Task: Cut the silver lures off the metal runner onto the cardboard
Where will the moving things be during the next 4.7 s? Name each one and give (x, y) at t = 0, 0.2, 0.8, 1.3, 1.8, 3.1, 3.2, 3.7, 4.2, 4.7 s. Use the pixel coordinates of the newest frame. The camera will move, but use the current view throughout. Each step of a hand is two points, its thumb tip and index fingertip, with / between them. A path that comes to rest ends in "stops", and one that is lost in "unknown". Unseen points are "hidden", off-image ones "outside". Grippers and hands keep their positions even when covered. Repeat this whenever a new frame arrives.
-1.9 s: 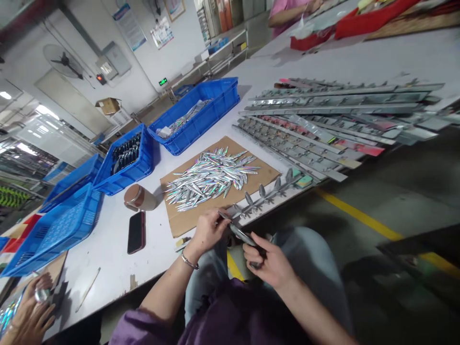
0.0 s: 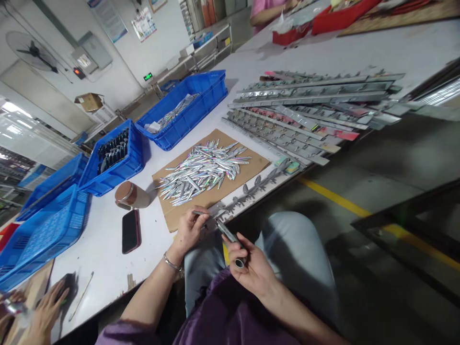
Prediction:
metal cutting pliers: (230, 237) (228, 235) (233, 232) (230, 237) (227, 229) (220, 243) (219, 243) (223, 245) (216, 244) (218, 244)
silver lure: (201, 213) (200, 212) (208, 213) (208, 216) (208, 215) (184, 215) (184, 215) (192, 219) (193, 220) (195, 221)
left hand: (207, 215)/(208, 215) (207, 214)/(209, 215) (213, 217)/(215, 217) (215, 219)/(217, 217) (214, 219)/(217, 218) (189, 215)/(190, 212) (190, 217)/(191, 215) (198, 223)/(200, 222) (200, 223)/(202, 223) (202, 223)/(204, 223)
right hand: (236, 235)/(227, 237) (232, 233)/(224, 236) (235, 233)/(228, 231) (234, 230)/(225, 235) (227, 237)/(224, 231) (225, 243)/(222, 244) (219, 246)/(216, 239) (226, 243)/(224, 248) (220, 242)/(214, 241) (220, 237)/(212, 242)

